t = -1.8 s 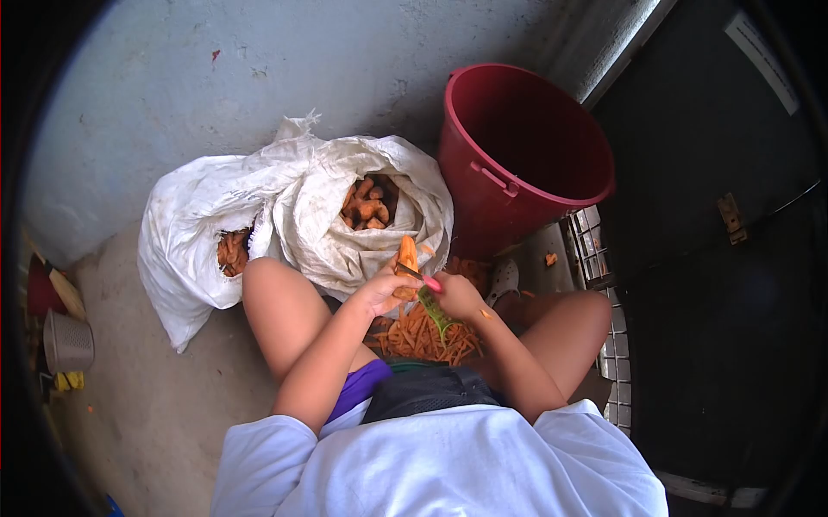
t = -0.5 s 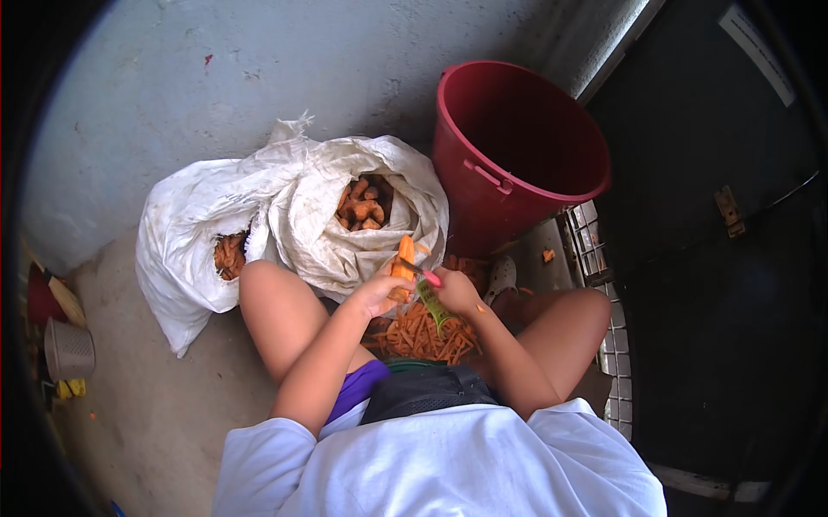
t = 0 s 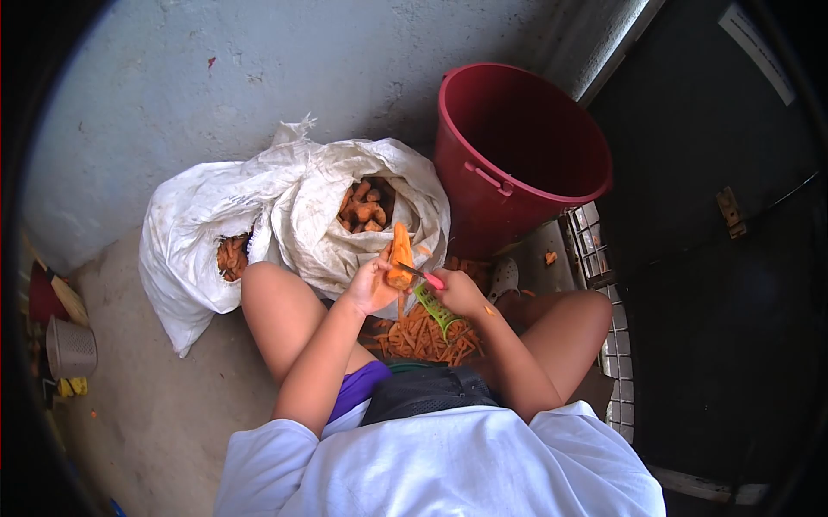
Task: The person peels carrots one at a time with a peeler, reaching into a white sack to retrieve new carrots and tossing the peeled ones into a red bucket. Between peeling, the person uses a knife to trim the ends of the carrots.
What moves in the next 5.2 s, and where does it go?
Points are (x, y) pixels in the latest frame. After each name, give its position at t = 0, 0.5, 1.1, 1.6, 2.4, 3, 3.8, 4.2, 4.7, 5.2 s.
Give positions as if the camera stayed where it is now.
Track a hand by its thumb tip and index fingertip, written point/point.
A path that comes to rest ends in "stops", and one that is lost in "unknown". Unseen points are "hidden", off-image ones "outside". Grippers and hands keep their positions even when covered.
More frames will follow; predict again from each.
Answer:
orange carrot: (400, 256) (394, 257) (415, 276) (398, 262) (414, 276) (392, 259) (392, 255) (398, 264) (414, 279) (412, 272)
small knife with pink handle: (427, 278) (411, 284) (432, 269) (414, 282) (470, 262) (408, 287) (411, 283) (416, 281) (433, 274) (465, 257)
green peeler: (435, 308) (421, 313) (440, 304) (425, 312) (461, 291) (421, 316) (423, 315) (425, 313) (436, 306) (458, 288)
left hand: (392, 256)/(403, 237) (384, 252)/(401, 256) (406, 265)/(426, 271) (388, 254)/(407, 259) (405, 267)/(425, 277) (382, 254)/(399, 256) (382, 252)/(400, 257) (391, 255)/(408, 261) (405, 268)/(425, 276) (401, 266)/(418, 276)
right hand: (432, 290)/(432, 284) (421, 295)/(424, 289) (439, 278)/(441, 274) (425, 293)/(427, 287) (470, 272)/(472, 273) (422, 295)/(425, 290) (422, 292)/(427, 289) (427, 290)/(430, 288) (437, 280)/(439, 281) (468, 268)/(471, 269)

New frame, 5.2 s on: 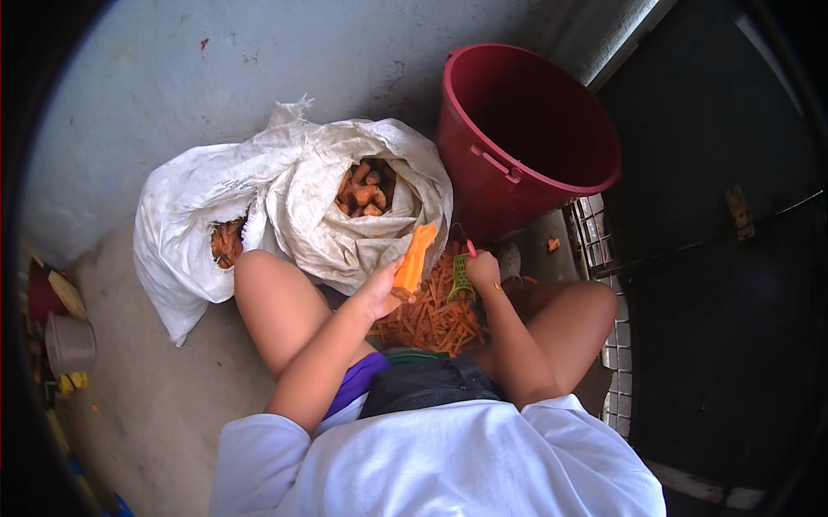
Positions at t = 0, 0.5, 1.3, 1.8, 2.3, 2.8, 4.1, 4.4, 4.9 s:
orange carrot: (414, 261) (420, 266) (441, 287) (419, 257) (422, 256) (418, 259) (415, 262) (420, 265) (437, 293)
small knife with pink handle: (468, 244) (483, 223) (535, 227) (466, 242) (444, 269) (447, 244) (441, 263) (445, 264) (453, 276)
green peeler: (461, 277) (447, 243) (504, 236) (463, 278) (445, 301) (441, 294) (443, 293) (442, 295) (457, 314)
left hand: (402, 255)/(420, 265) (413, 258)/(432, 265) (425, 277)/(445, 294) (412, 282)/(406, 266) (431, 272)/(425, 255) (415, 266)/(420, 247) (409, 284)/(411, 269) (410, 280)/(409, 264) (428, 290)/(438, 276)
right hand: (471, 256)/(474, 257) (466, 218)/(458, 225) (528, 225)/(527, 225) (464, 251)/(465, 252) (440, 282)/(442, 283) (435, 251)/(423, 249) (441, 269)/(440, 263) (440, 270)/(438, 265) (454, 285)/(460, 288)

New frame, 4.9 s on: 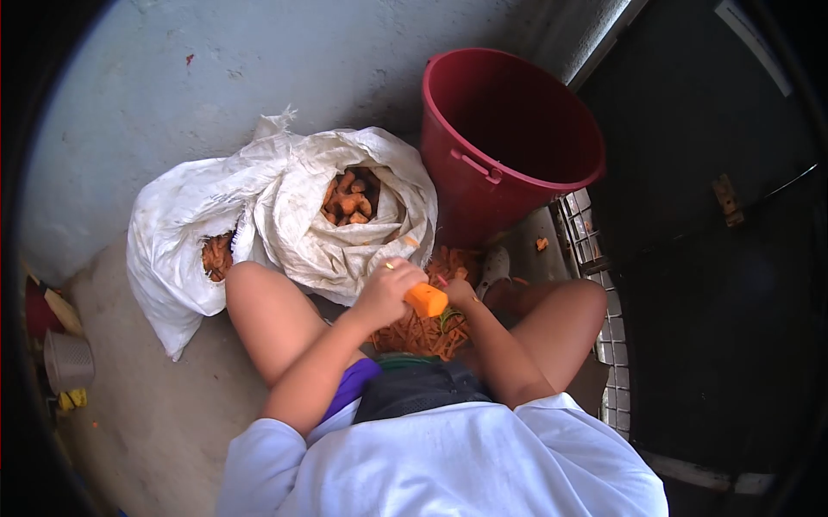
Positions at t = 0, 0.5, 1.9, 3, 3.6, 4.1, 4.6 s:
orange carrot: (422, 296) (395, 279) hidden hidden hidden hidden hidden
small knife with pink handle: (441, 279) (432, 276) (442, 286) (435, 276) (432, 277) (444, 279) (423, 277)
green peeler: (446, 317) (437, 311) (448, 315) (435, 303) (435, 304) (448, 308) (453, 314)
left hand: (413, 293)/(421, 279) (402, 270)/(402, 269) (236, 223)/(235, 220) (209, 297)/(204, 288) (146, 180)/(157, 185) (199, 216)/(203, 214) (298, 389)/(307, 391)

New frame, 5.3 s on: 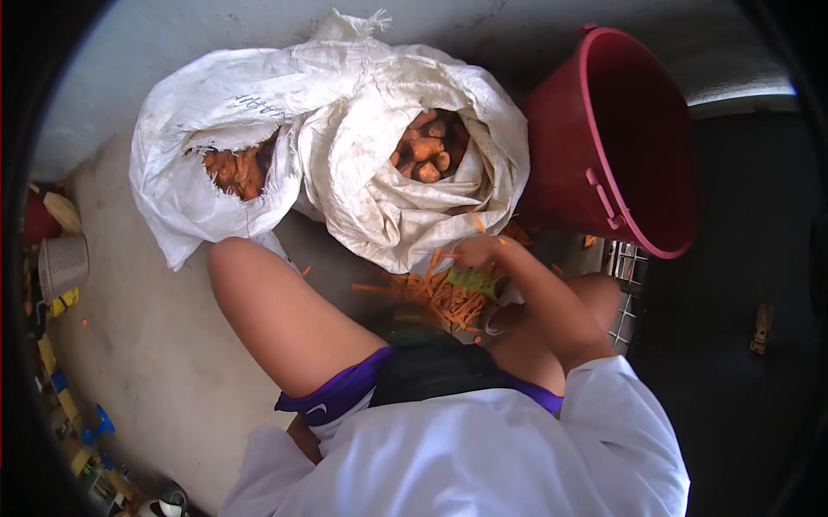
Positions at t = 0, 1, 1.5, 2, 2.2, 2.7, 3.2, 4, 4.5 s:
orange carrot: hidden hidden hidden hidden hidden hidden (248, 112) (354, 304) (360, 318)
small knife with pink handle: (449, 256) (451, 261) (467, 267) (471, 263) (466, 265) (466, 265) (472, 262) (434, 283) (513, 275)
green peeler: (472, 282) (465, 297) (458, 301) (459, 295) (455, 298) (456, 295) (458, 295) (370, 290) (458, 266)
white sack with frayed opening: (217, 145) (217, 145) (217, 145) (224, 119) (229, 126) stops
green bucket seat: (420, 339) (336, 320) (345, 314) stops
left hand: (280, 334)/(289, 336) (243, 281)/(253, 285) (159, 161)/(167, 165) (211, 97)/(210, 86) (233, 119)/(240, 107) (246, 115)/(249, 95) (255, 89)/(259, 91) (358, 269)/(379, 289) (363, 295)/(382, 317)
right hand: (459, 272)/(462, 265) (452, 278)/(460, 275) (460, 280)/(467, 276) (464, 274)/(472, 268) (459, 274)/(466, 269) (460, 274)/(468, 273) (464, 271)/(473, 271) (412, 266)/(404, 269) (498, 267)/(495, 267)

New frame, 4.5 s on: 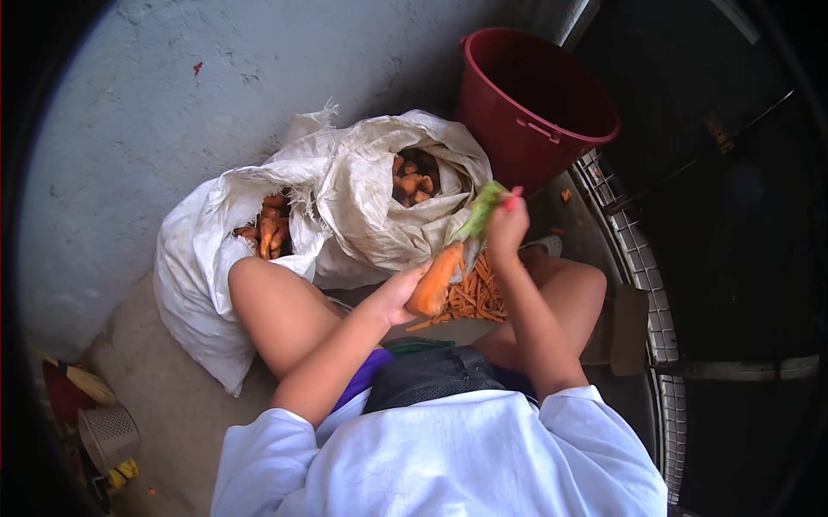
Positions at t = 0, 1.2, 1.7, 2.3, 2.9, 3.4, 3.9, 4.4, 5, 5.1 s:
orange carrot: (436, 279) (426, 274) (424, 273) (425, 277) (419, 275) (429, 271) (420, 274) (417, 274) (424, 267) (420, 273)
small knife with pink handle: (514, 196) (501, 192) (482, 202) (456, 216) (456, 213) (526, 186) (450, 212) (453, 207) (513, 183) (481, 198)
green peeler: (479, 215) (462, 216) (452, 219) (427, 247) (423, 245) (490, 203) (421, 244) (419, 239) (476, 201) (445, 221)
left hand: (430, 257)/(451, 270) (426, 249)/(445, 260) (420, 250)/(442, 265) (419, 247)/(438, 254) (416, 242)/(436, 248) (426, 247)/(445, 269) (414, 242)/(434, 251) (413, 243)/(432, 246) (418, 246)/(441, 261) (419, 242)/(439, 257)
right hand: (502, 197)/(501, 201) (484, 195)/(479, 192) (472, 202)/(473, 203) (448, 214)/(449, 215) (440, 213)/(438, 213) (514, 181)/(508, 187) (443, 210)/(444, 213) (438, 206)/(436, 208) (500, 177)/(496, 184) (466, 194)/(464, 198)

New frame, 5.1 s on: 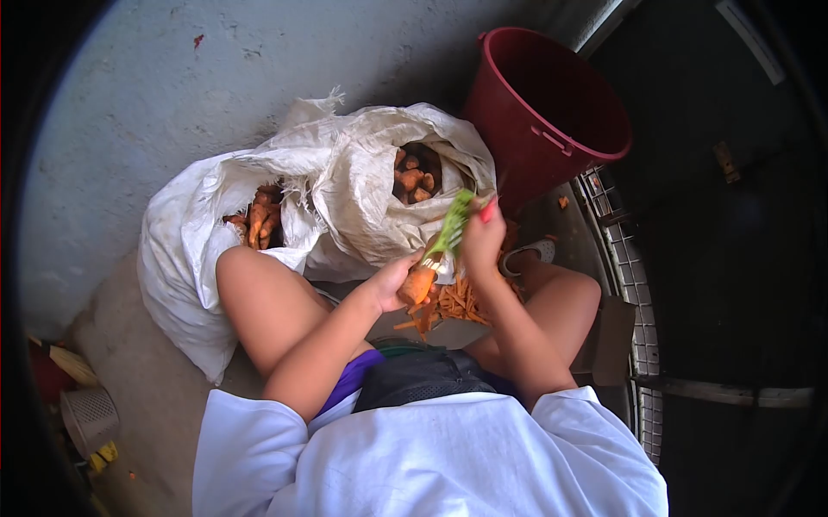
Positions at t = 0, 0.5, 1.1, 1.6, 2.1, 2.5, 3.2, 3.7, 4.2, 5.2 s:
orange carrot: (419, 280) (434, 287) (429, 293) (416, 286) (414, 282) (428, 281) (409, 275) (410, 261) (408, 268) (418, 263)
small knife with pink handle: (490, 208) (530, 195) (520, 196) (464, 223) (460, 221) (540, 193) (457, 208) (476, 211) (461, 211) (500, 192)
green peeler: (450, 229) (494, 209) (488, 207) (430, 246) (422, 251) (503, 206) (426, 229) (436, 234) (423, 243) (463, 207)
left hand: (421, 248)/(441, 265) (432, 266)/(446, 287) (431, 270)/(443, 290) (421, 256)/(439, 270) (414, 244)/(434, 255) (421, 258)/(441, 278) (411, 250)/(430, 265) (402, 242)/(421, 252) (405, 245)/(426, 255) (409, 246)/(430, 261)
right hand: (475, 203)/(472, 206) (518, 191)/(513, 198) (514, 192)/(513, 199) (455, 220)/(454, 219) (445, 223)/(443, 221) (530, 189)/(526, 196) (456, 200)/(457, 207) (459, 203)/(458, 217) (443, 209)/(440, 219) (488, 184)/(481, 191)

